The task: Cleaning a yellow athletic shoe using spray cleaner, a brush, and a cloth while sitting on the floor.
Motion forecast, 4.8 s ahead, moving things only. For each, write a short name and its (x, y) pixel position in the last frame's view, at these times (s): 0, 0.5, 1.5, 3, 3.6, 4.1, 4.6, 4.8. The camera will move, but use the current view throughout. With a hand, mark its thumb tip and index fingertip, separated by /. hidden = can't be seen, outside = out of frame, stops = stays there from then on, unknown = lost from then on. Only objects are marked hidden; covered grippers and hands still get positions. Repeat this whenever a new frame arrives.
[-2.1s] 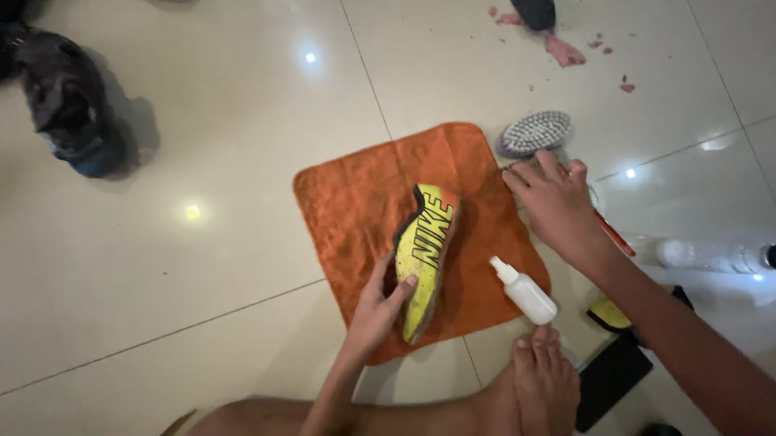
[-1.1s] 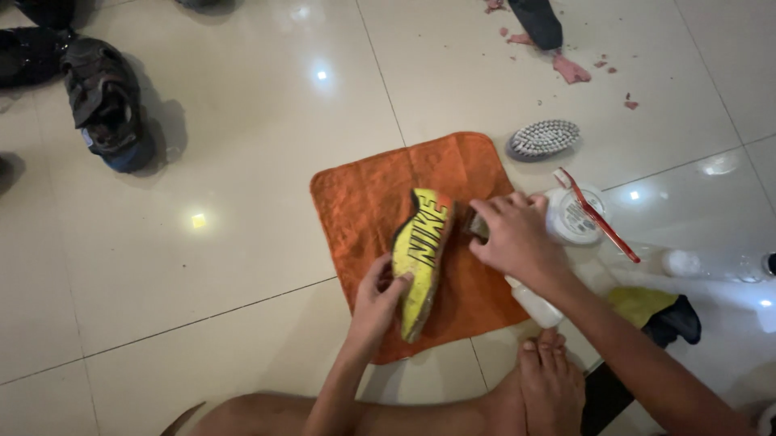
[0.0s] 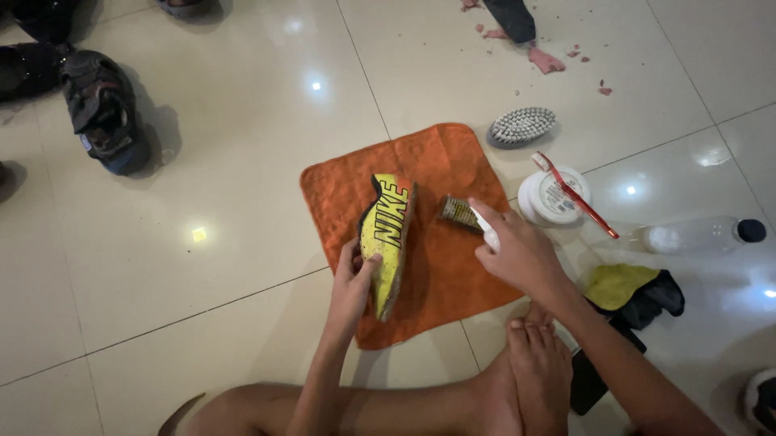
small white spray bottle: (490, 233) (480, 223) (489, 231) (500, 236) (507, 258) (585, 294) (591, 296) (591, 296)
left hand: (380, 252)/(368, 234) (382, 253)/(368, 235) (379, 252)/(367, 234) (383, 253)/(368, 232) (387, 243)/(360, 218) (379, 241)/(365, 217) (378, 240)/(354, 217) (375, 241)/(353, 218)
right hand: (487, 246)/(471, 205) (479, 233)/(464, 198) (486, 241)/(472, 206) (495, 247)/(487, 209) (502, 268)/(492, 226) (582, 282)/(592, 269) (491, 242)/(485, 198) (487, 238)/(480, 191)

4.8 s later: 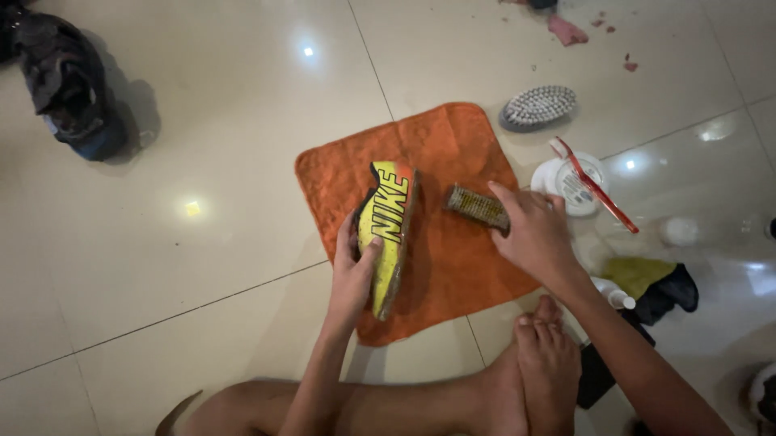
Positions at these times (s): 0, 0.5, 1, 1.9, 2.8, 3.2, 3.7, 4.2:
yellow Nike shoe: (387, 233) (418, 271) (411, 272) stops
rectangular wooden brush: (478, 208) (513, 245) (465, 261) (449, 212) (444, 215) (437, 211) (434, 231) (442, 209)
left hand: (378, 238)/(354, 210) (407, 280)/(397, 238) (409, 247)/(403, 229) (412, 223)/(410, 230) (394, 224)/(404, 232) (397, 225)/(403, 235) stops
right hand: (497, 231)/(492, 181) (512, 271)/(531, 227) (462, 284)/(449, 257) (445, 265)/(424, 247) (433, 262)/(445, 221) (421, 256)/(433, 204) (420, 279)/(419, 237) (426, 243)/(425, 210)

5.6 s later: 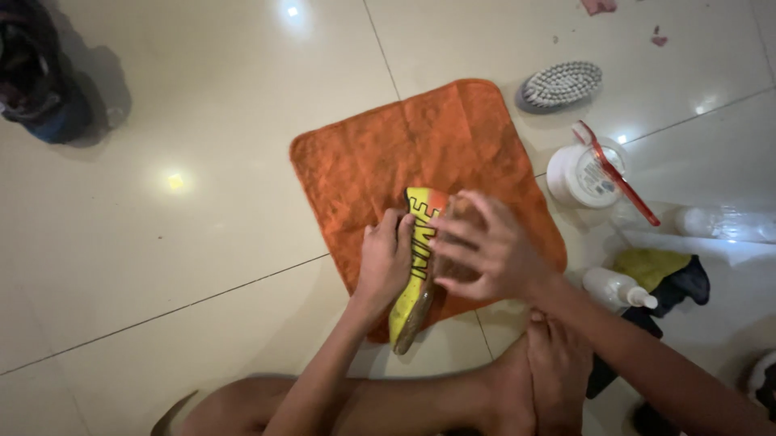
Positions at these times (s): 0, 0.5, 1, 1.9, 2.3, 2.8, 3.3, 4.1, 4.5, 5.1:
rectangular wooden brush: (452, 240) (498, 174) (469, 204) (458, 218) (459, 210) (463, 214) (453, 240) (451, 247) (452, 244) (472, 202)
right hand: (434, 279)/(431, 247) (470, 197)/(498, 145) (442, 226)/(454, 195) (446, 263)/(436, 213) (444, 256)/(439, 197) (447, 258)/(444, 211) (438, 280)/(433, 246) (440, 289)/(431, 253) (439, 285)/(432, 250) (448, 238)/(450, 195)

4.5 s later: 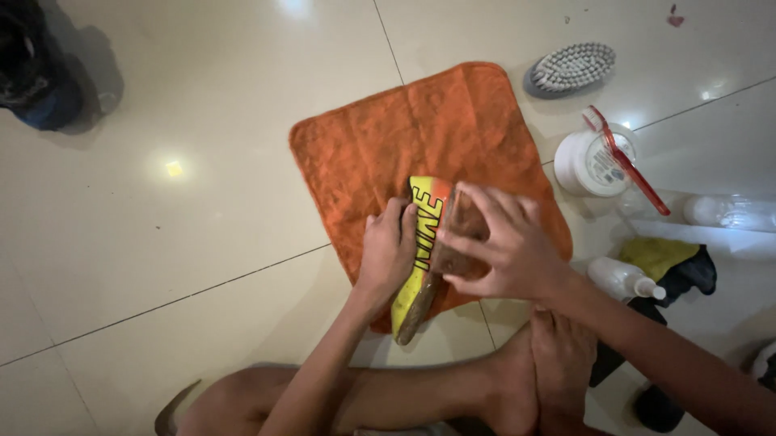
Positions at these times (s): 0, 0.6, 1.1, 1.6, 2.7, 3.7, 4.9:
rectangular wooden brush: (458, 233) (479, 190) (450, 241) (446, 260) (468, 214) (452, 240) (448, 239)
right hand: (444, 274)/(438, 239) (454, 226)/(457, 182) (437, 280)/(429, 238) (434, 304)/(428, 266) (450, 250)/(447, 206) (437, 276)/(431, 236) (436, 285)/(421, 236)

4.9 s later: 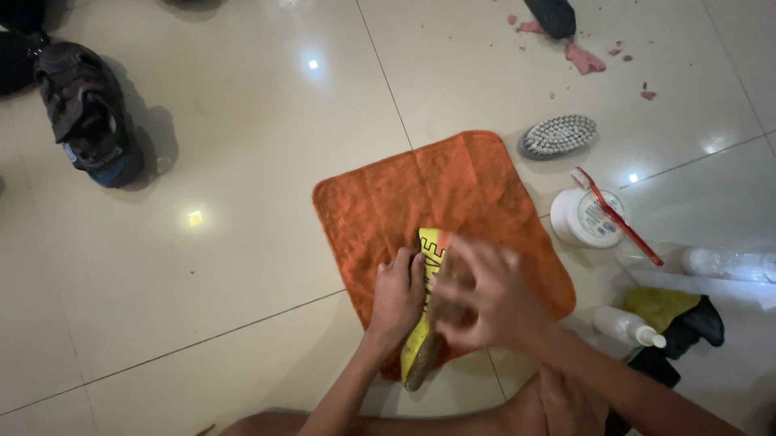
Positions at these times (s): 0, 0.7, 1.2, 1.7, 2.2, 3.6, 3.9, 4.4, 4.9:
rectangular wooden brush: (451, 286) (468, 245) (459, 275) (450, 294) (451, 292) (463, 286) (456, 297) (452, 300) (454, 293)
right hand: (442, 330)/(426, 283) (449, 280)/(448, 233) (438, 310)/(441, 270) (431, 334)/(431, 293) (432, 331)/(431, 289) (450, 320)/(447, 282) (439, 336)/(436, 291) (436, 341)/(431, 301) (440, 329)/(435, 291)

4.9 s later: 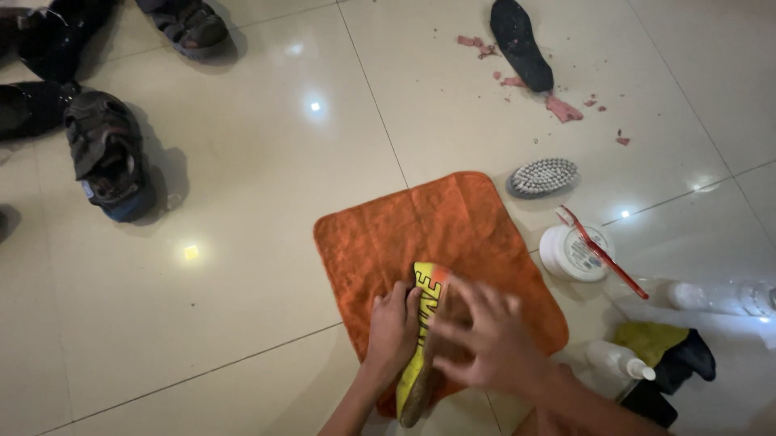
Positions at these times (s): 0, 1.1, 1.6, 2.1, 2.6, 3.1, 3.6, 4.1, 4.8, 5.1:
rectangular wooden brush: (447, 325) (461, 295) (454, 296) (448, 316) (439, 334) (481, 346) (642, 435) (461, 343) (463, 278) (460, 284)
left hand: (417, 291)/(414, 303) (417, 291)/(414, 299) (415, 290)/(414, 300) (415, 290)/(413, 300) (415, 289)/(415, 294) (410, 296)/(408, 303) (404, 301)/(403, 313) (420, 295)/(417, 304) stops
right hand: (435, 362)/(429, 322) (444, 330)/(446, 289) (437, 334)/(438, 288) (430, 353)/(432, 315) (418, 373)/(418, 329) (463, 381)/(471, 338) outside/(648, 409) (450, 384)/(444, 327) (453, 306)/(455, 257) (451, 310)/(449, 262)

